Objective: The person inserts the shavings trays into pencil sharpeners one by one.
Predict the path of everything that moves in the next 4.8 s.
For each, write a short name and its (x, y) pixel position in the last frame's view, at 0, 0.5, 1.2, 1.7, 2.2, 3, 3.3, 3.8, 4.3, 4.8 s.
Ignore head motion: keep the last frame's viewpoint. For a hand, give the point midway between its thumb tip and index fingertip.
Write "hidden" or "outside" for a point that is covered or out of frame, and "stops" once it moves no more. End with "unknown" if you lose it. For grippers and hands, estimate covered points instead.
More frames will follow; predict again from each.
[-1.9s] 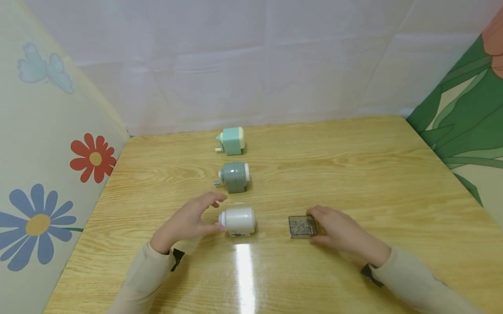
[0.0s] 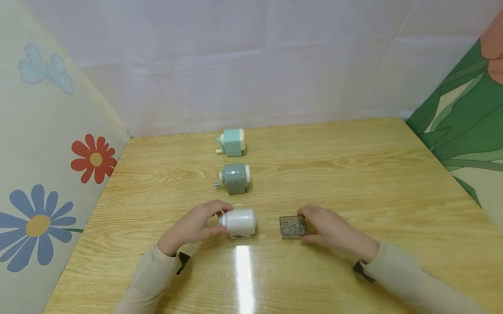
translucent dark shavings tray: (293, 227) (289, 226) (283, 225) (280, 225) (277, 225) (273, 223) (271, 223) (268, 223) stops
right hand: (310, 228) (307, 227) (301, 226) (298, 225) (294, 225) (289, 223) (287, 223) (283, 223) (280, 223) (279, 223)

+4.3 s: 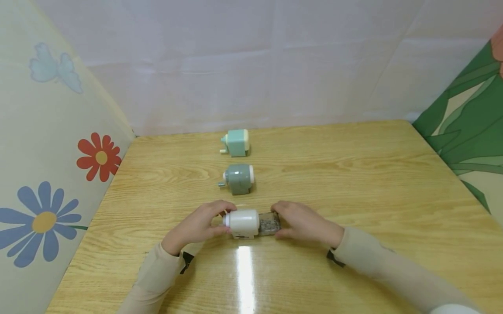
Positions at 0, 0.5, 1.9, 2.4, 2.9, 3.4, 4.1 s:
right hand: (284, 225) (283, 224) (282, 227) (279, 227) (275, 228) (272, 229) (270, 229)

